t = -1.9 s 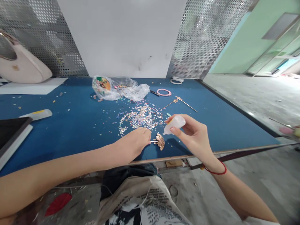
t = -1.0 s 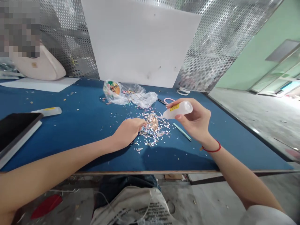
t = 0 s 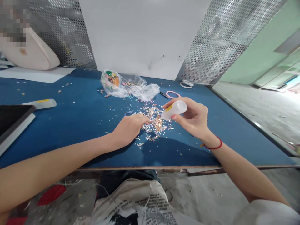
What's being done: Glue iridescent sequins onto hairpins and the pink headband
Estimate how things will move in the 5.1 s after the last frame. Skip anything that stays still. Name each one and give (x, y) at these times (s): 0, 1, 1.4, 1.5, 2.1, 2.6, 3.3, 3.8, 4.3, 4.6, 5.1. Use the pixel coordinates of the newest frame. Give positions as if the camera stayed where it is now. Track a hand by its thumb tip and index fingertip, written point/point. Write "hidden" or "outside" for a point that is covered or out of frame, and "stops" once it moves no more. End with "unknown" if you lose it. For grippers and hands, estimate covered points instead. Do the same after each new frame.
white glue bottle with yellow label: (174, 109) (174, 109) (170, 109) (170, 111) (169, 114) (171, 108) (172, 112) (169, 116) (166, 118) (169, 113) (170, 114)
gold hairpin with fan-shaped head: (157, 124) (158, 124) (159, 125) (158, 125) (157, 123) (157, 121) (156, 121) (155, 119) (154, 121) (153, 116) (152, 114)
left hand: (141, 122)/(148, 124) (142, 121)/(149, 125) (142, 122)/(149, 124) (141, 122)/(149, 124) (139, 122)/(150, 123) (139, 122)/(150, 123) (139, 122)/(149, 123) (139, 121)/(149, 123) (137, 123)/(148, 124) (136, 120)/(145, 121) (137, 116)/(145, 119)
right hand: (168, 117)/(167, 107) (169, 116)/(167, 107) (167, 117)/(164, 108) (165, 118)/(163, 109) (165, 121)/(162, 112) (168, 117)/(165, 108) (167, 122)/(164, 113) (164, 127)/(160, 116) (162, 127)/(158, 116) (164, 122)/(161, 112) (167, 120)/(165, 109)

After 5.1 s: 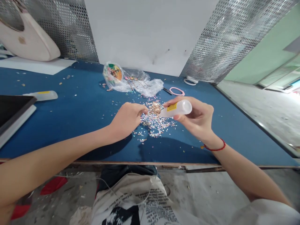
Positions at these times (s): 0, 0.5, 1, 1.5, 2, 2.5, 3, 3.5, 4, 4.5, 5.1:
white glue bottle with yellow label: (177, 109) (181, 102) (181, 103) (181, 106) (176, 109) (177, 109) (179, 102) (177, 106) (175, 106) (172, 111) (177, 108)
gold hairpin with fan-shaped head: (155, 110) (156, 110) (156, 111) (156, 113) (156, 113) (157, 116) (159, 118) (160, 120) (160, 121) (160, 123) (159, 116)
left hand: (140, 111)/(148, 114) (139, 113)/(148, 115) (139, 114)/(148, 117) (139, 117)/(149, 119) (139, 117)/(148, 120) (140, 119)/(149, 122) (140, 120)/(150, 121) (139, 122)/(150, 123) (139, 122)/(149, 124) (140, 122)/(149, 124) (138, 121)/(149, 121)
right hand: (173, 116)/(171, 104) (181, 105)/(177, 99) (177, 107)/(175, 101) (175, 112)/(174, 104) (172, 116)/(170, 107) (173, 113)/(170, 106) (177, 109)/(174, 101) (173, 113)/(171, 103) (172, 114)/(169, 105) (168, 118)/(166, 109) (173, 118)/(169, 108)

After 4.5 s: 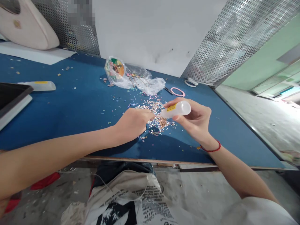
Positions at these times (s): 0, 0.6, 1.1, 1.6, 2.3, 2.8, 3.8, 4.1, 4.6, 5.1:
white glue bottle with yellow label: (176, 110) (181, 108) (193, 97) (191, 103) (187, 111) stops
gold hairpin with fan-shaped head: (162, 121) (161, 115) (152, 102) (145, 89) (142, 85) (152, 88) (151, 115) stops
left hand: (141, 120)/(150, 123) (139, 118)/(150, 119) (138, 104)/(144, 107) (135, 92)/(139, 99) (134, 89)/(137, 96) (152, 92)/(154, 98) (150, 111)/(158, 110) (153, 115)/(158, 113) (154, 120)/(157, 113) (153, 120)/(159, 100)
right hand: (172, 117)/(170, 108) (177, 117)/(174, 107) (189, 89)/(188, 93) (163, 101)/(162, 95) (147, 113)/(142, 101) (160, 103)/(149, 106) (174, 126)/(169, 129) (173, 128)/(165, 125) (173, 127)/(167, 127) (172, 127)/(171, 132)

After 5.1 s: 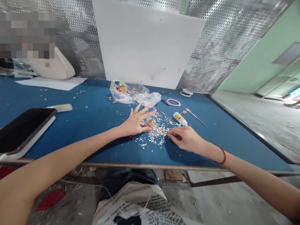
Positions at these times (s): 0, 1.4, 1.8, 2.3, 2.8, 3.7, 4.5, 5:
gold hairpin with fan-shaped head: (149, 124) (152, 119) (156, 108) (154, 104) (156, 108) (158, 111) (159, 113) (159, 115)
left hand: (152, 129)/(156, 111) (141, 107)/(145, 107) (153, 114)/(159, 118) (160, 114)/(162, 122) (152, 119)/(154, 125) (153, 122)/(154, 128) (151, 123)/(153, 130) (154, 124)/(155, 131)
right hand: (169, 134)/(169, 139) (169, 126)/(171, 133) (167, 121)/(168, 128) (157, 128)/(154, 127) (166, 108)/(159, 95) (167, 112)/(159, 99) (168, 112)/(158, 104) (164, 121)/(156, 107)

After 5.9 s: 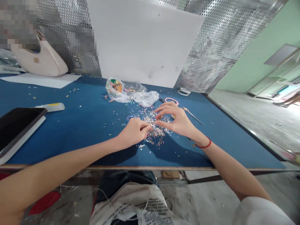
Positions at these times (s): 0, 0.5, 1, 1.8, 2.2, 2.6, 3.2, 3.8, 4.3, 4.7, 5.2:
gold hairpin with fan-shaped head: (157, 119) (157, 119) (157, 119) (157, 119) (158, 120) (157, 114) (156, 111) (157, 112) stops
left hand: (150, 127)/(150, 137) (148, 128)/(150, 136) (150, 128)/(151, 136) (150, 130)/(151, 137) (150, 129)/(151, 136) (153, 124)/(152, 131) (155, 124)/(152, 129) (155, 125)/(153, 130) stops
right hand: (156, 121)/(156, 120) (159, 122)/(153, 110) (159, 120)/(155, 120) (157, 121)/(156, 125) (169, 105)/(168, 106) (165, 113)/(167, 115) (159, 115)/(157, 108) (159, 116)/(157, 112) (160, 112)/(160, 115) (162, 111)/(162, 115) (166, 106)/(164, 115)

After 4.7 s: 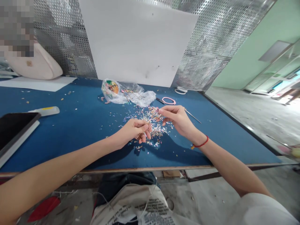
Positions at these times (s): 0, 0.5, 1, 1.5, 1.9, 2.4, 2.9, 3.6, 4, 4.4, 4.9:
right hand: (159, 111)/(158, 115) (162, 106)/(161, 115) (160, 110)/(168, 119) (161, 107)/(160, 117) (159, 111)/(158, 115) (160, 109)/(160, 117) (161, 108)/(159, 111) (162, 106)/(161, 111) (164, 109)/(160, 111) (166, 109)/(163, 112) (164, 110)/(160, 109)

